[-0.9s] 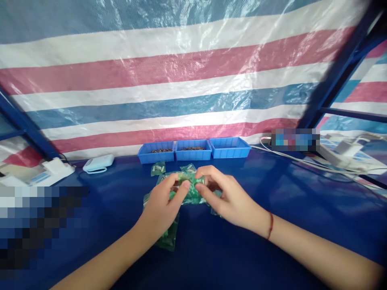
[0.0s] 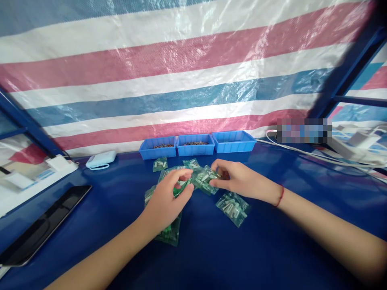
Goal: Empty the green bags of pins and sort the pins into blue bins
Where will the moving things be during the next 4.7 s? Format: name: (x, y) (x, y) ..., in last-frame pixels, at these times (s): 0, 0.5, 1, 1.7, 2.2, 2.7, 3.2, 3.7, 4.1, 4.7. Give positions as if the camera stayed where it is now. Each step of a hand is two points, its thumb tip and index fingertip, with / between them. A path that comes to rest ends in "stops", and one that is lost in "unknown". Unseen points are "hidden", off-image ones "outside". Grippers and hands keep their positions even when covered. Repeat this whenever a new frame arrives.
green bag of pins: (206, 180) (194, 179) (197, 186) hidden hidden hidden hidden hidden hidden hidden
green bag of pins: (233, 208) (233, 208) (233, 208) (233, 208) (218, 188) (202, 179) (196, 185) (221, 131) hidden hidden
green bag of pins: hidden hidden hidden (204, 182) (204, 182) (204, 182) (204, 182) (204, 182) (204, 182) (190, 180)
left hand: (191, 185)/(194, 174) (193, 180)/(192, 187) (192, 176)/(194, 185) (193, 183)/(195, 174) (194, 185)/(194, 173) (196, 183)/(196, 186) (189, 176)/(195, 180) (181, 170)/(182, 162) (180, 175)/(184, 167) (192, 184)/(189, 192)
right hand: (210, 183)/(214, 177) (197, 189)/(201, 190) (213, 174)/(198, 168) (229, 142)/(231, 138) (217, 199)/(222, 189) (201, 186)/(199, 184) (212, 179)/(190, 183) (224, 144)/(223, 136) (202, 185)/(204, 177) (191, 190)/(192, 183)

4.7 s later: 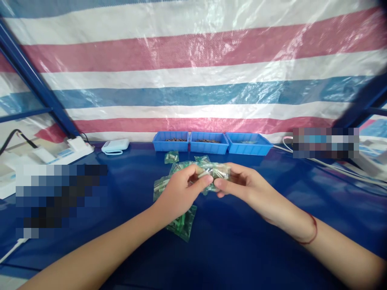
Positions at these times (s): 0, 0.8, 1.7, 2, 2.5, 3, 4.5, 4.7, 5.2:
green bag of pins: (213, 173) (214, 181) hidden hidden hidden hidden hidden hidden hidden
green bag of pins: (203, 160) (203, 160) (202, 163) (209, 169) (211, 169) (210, 180) hidden hidden hidden
green bag of pins: hidden hidden (205, 185) (205, 185) (205, 185) hidden (209, 177) (212, 175) (217, 182)
left hand: (213, 178)/(207, 185) (212, 171)/(214, 176) (195, 171)/(200, 171) (202, 175)/(206, 171) (211, 172)/(208, 175) (212, 167)/(213, 176) (210, 186)/(207, 170) (210, 177)/(209, 183) (205, 160)/(219, 178)
right hand: (214, 183)/(213, 176) (218, 184)/(213, 184) (207, 178)/(201, 161) (219, 170)/(213, 166) (214, 179)/(212, 177) (226, 181)/(210, 177) (218, 175)/(212, 176) (220, 173)/(213, 175) (231, 184)/(217, 181)

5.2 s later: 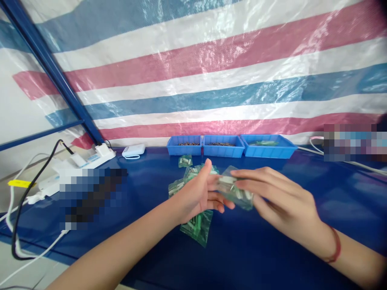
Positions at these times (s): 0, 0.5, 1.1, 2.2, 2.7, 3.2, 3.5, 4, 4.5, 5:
green bag of pins: (235, 188) (234, 166) hidden hidden hidden hidden hidden hidden hidden hidden
green bag of pins: hidden hidden (194, 175) (230, 179) (227, 175) hidden hidden hidden hidden hidden
green bag of pins: hidden hidden (200, 188) (200, 188) (200, 188) (200, 188) (196, 184) (201, 189) (226, 181) (231, 185)
left hand: (221, 165)/(236, 184) (228, 175)/(227, 168) (202, 177)/(195, 175) (220, 167)/(231, 179) (227, 175)/(223, 173) (205, 175)/(199, 169) (204, 186)/(197, 177) (207, 187)/(202, 184) (227, 182)/(221, 183) (227, 175)/(228, 186)
right hand: (250, 190)/(234, 187) (244, 176)/(245, 176) (241, 176)/(237, 168) (248, 184)/(238, 179) (243, 178)/(236, 176) (253, 160)/(256, 148) (236, 178)/(233, 168) (228, 195)/(221, 190) (228, 188)/(234, 195) (250, 186)/(233, 179)

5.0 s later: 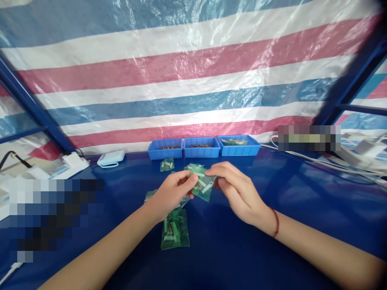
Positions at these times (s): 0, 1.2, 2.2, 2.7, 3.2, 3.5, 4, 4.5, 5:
green bag of pins: (203, 184) (234, 141) hidden hidden hidden hidden hidden hidden hidden
green bag of pins: (152, 198) (152, 198) (200, 177) (204, 187) (238, 128) (236, 140) hidden hidden hidden
green bag of pins: hidden (198, 193) (198, 193) (198, 193) (198, 193) (198, 191) (193, 185) (201, 178) (196, 178)
left hand: (200, 175)/(202, 185) (175, 192)/(171, 181) (201, 186)/(199, 185) (201, 178)/(206, 183) (196, 176)/(195, 162) (198, 199)/(193, 191) (200, 192)/(197, 184) (200, 184)/(201, 178) (198, 175)/(198, 184)
right hand: (219, 183)/(204, 178) (209, 187)/(203, 178) (204, 186)/(203, 183) (219, 182)/(203, 183) (237, 142)/(238, 137) (232, 157)/(230, 155) (200, 191)/(203, 195) (209, 183)/(207, 183) (213, 184)/(201, 182)

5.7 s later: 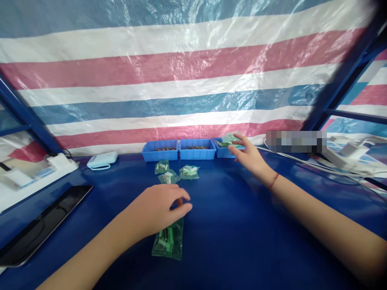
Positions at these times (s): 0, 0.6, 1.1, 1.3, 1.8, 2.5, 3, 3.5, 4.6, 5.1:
green bag of pins: (168, 240) (173, 226) (195, 188) (199, 184) (194, 189) (235, 142) (235, 142) hidden hidden hidden
green bag of pins: (169, 178) (169, 178) (169, 178) (169, 178) (169, 178) (169, 178) (172, 178) (189, 182) (202, 187) (238, 142)
left hand: (191, 207)/(192, 202) (184, 220)/(174, 217) (194, 190)/(189, 193) (194, 186)/(197, 178) (194, 182)/(192, 189) (181, 174)/(183, 172) (171, 175)/(167, 170) (193, 188)/(183, 177) (200, 185)/(198, 188) (187, 177)/(190, 175)
right hand: (229, 147)/(232, 136) (195, 201)/(193, 200) (194, 195)/(195, 195) (205, 188)/(199, 186) (208, 190)/(196, 183) (242, 152)/(241, 143) (244, 150)/(244, 143) (198, 187)/(197, 180) (207, 187)/(200, 188) (242, 148)/(239, 142)

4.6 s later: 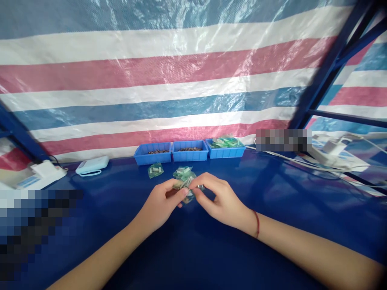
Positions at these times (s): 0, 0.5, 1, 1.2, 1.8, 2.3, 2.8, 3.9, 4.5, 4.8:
green bag of pins: (189, 190) (228, 143) hidden hidden hidden hidden hidden hidden hidden hidden
green bag of pins: (155, 170) (155, 170) (156, 170) (161, 170) (185, 180) (187, 189) (221, 139) hidden hidden hidden
green bag of pins: (183, 173) (183, 173) (183, 173) (183, 173) (183, 173) (183, 173) (183, 173) (186, 177) (188, 174) (191, 177)
left hand: (190, 187)/(189, 190) (178, 180)/(182, 177) (156, 173)/(152, 169) (164, 174)/(161, 168) (184, 180)/(188, 183) (188, 183)/(192, 186) (184, 183)/(187, 178) (190, 182)/(190, 174) (195, 175)/(195, 177) (182, 164)/(195, 167)
right hand: (196, 189)/(189, 190) (232, 148)/(229, 143) (208, 168)/(205, 161) (192, 185)/(190, 176) (191, 187)/(188, 183) (197, 191)/(185, 184) (226, 145)/(225, 140) (198, 183)/(192, 171) (193, 181)/(202, 188) (200, 178)/(203, 181)

